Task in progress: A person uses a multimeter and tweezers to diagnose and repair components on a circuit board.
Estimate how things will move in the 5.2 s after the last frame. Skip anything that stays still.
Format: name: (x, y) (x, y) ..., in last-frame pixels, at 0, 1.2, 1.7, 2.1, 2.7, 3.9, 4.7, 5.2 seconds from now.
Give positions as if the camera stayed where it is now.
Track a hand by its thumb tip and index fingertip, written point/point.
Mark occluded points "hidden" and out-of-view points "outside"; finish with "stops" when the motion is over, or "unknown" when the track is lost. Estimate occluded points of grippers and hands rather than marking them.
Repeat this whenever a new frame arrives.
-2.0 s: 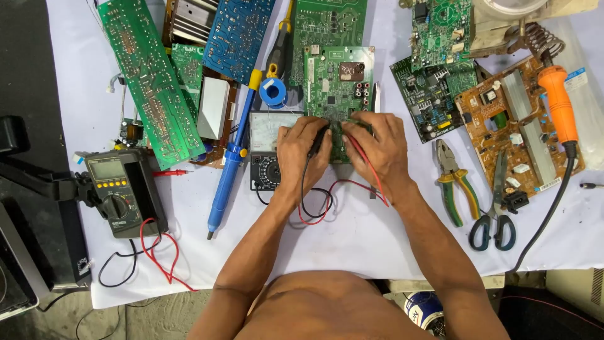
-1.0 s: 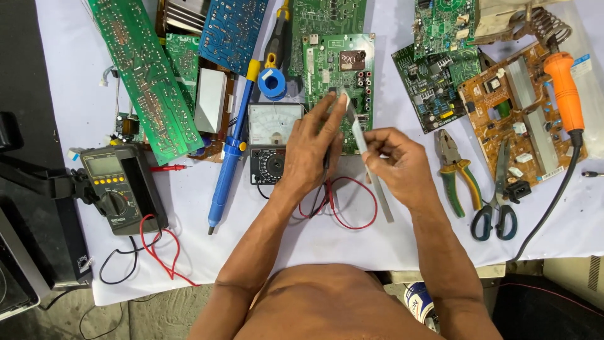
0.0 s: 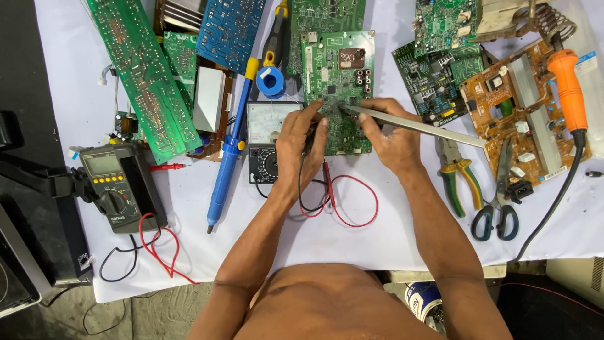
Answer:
long metal tweezers: (412, 125) (388, 159) (392, 157) (389, 152) (381, 156) (390, 155) (386, 152) (384, 154)
black multimeter probe: (309, 141) (319, 146) (319, 156) (312, 145) (312, 145) hidden (301, 145) (310, 140)
left hand: (322, 120)/(321, 101) (329, 124)/(329, 115) (320, 136)/(331, 125) (383, 296)/(392, 245) (416, 292)/(425, 249) (337, 141)/(337, 136) (312, 134)/(318, 122) (303, 131)/(318, 113)
right hand: (362, 114)/(361, 108) (352, 121)/(351, 117) (353, 121)/(351, 116) (351, 124)/(351, 115) (346, 123)/(346, 114) stops

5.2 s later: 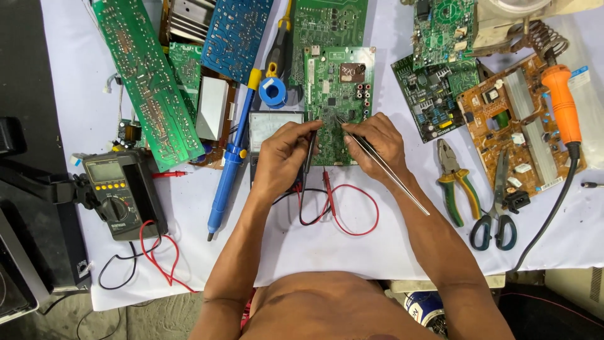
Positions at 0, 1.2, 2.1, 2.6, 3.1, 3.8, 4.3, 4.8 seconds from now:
left hand: (303, 141)/(319, 124) (320, 137)/(323, 127) (321, 139)/(324, 129) (318, 135)/(321, 127) (321, 138)/(323, 130) stops

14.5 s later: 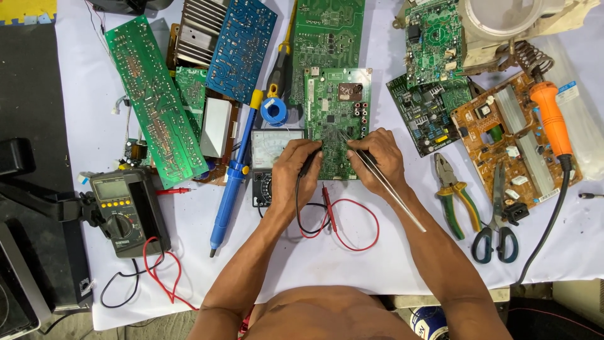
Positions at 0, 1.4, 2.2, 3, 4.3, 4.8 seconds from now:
long metal tweezers: (382, 182) (384, 182) (382, 182) (381, 185) (371, 192) (376, 193)

